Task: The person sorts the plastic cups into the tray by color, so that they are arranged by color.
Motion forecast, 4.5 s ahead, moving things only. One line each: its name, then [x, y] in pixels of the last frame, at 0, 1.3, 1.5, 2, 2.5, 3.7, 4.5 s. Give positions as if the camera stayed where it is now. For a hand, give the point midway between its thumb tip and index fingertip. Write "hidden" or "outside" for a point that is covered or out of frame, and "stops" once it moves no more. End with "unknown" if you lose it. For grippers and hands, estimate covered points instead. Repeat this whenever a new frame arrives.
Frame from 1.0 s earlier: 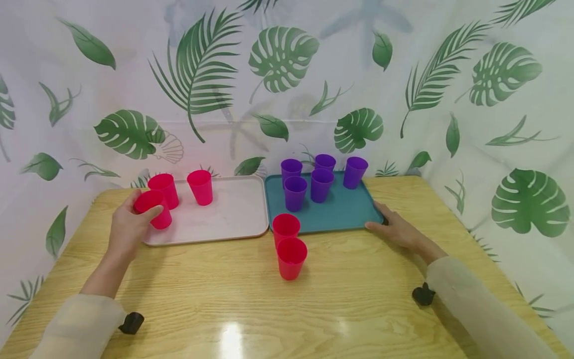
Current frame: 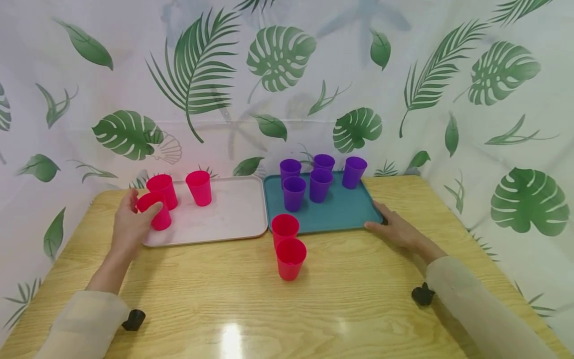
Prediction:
left hand: [166, 192] [235, 198] [247, 203] [272, 211] [284, 216] [293, 219] [295, 220]

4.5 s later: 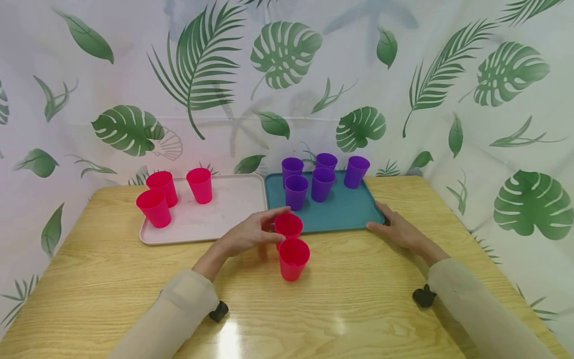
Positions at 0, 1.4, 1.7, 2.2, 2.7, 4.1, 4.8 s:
red plastic cup: [289, 227] [215, 206] [199, 204] [194, 204] stops
left hand: [297, 220] [228, 192] [213, 191] [208, 191] [208, 192] [256, 196] [295, 232]

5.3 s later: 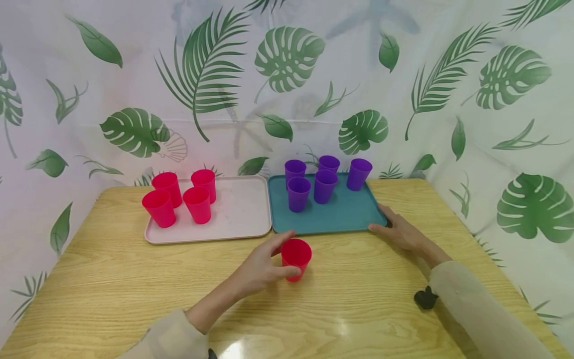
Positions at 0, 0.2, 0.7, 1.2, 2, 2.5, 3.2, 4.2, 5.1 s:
red plastic cup: [296, 259] [296, 259] [296, 259] [288, 252] [262, 217] [243, 196] [236, 188] stops
left hand: [306, 243] [307, 244] [307, 244] [300, 235] [275, 203] [257, 184] [250, 176] [249, 179] unknown

